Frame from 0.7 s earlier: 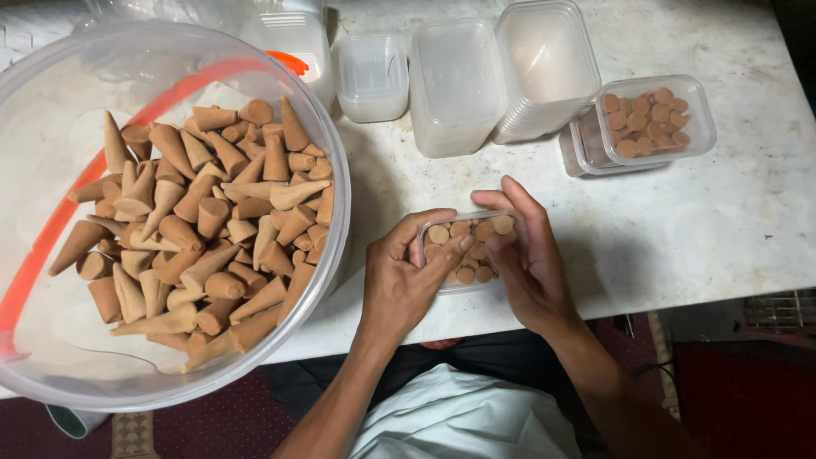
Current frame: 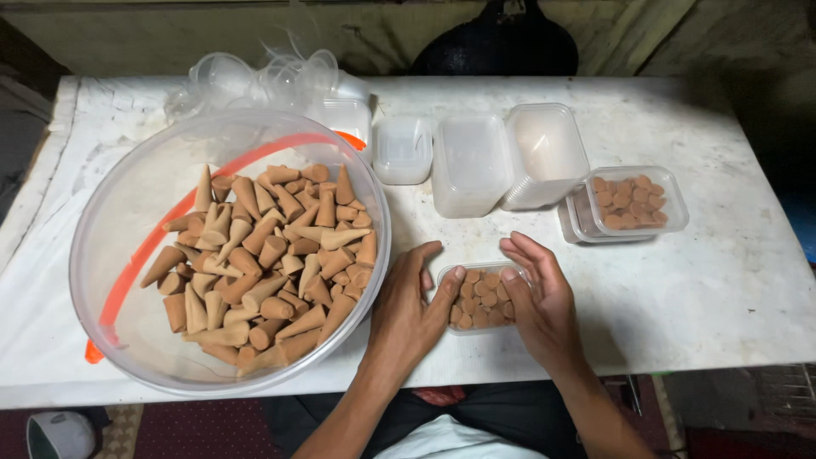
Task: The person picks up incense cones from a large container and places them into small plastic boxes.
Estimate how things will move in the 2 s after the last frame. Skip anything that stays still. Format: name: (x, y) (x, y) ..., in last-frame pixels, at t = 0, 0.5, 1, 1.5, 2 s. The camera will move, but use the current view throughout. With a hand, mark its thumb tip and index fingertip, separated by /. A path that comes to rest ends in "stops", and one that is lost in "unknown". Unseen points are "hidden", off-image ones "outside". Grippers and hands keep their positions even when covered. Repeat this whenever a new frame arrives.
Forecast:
clear rectangular plastic lid: (474, 153) (474, 153) (474, 153) (471, 148) (510, 232)
left hand: (456, 271)/(437, 252) (466, 283)/(457, 274) (451, 238)/(435, 219) (459, 233)/(439, 191) (447, 222)/(449, 187)
right hand: (507, 273)/(514, 236) (495, 283)/(487, 253) (504, 239)/(501, 222) (469, 195)/(463, 196) (580, 241)/(572, 247)

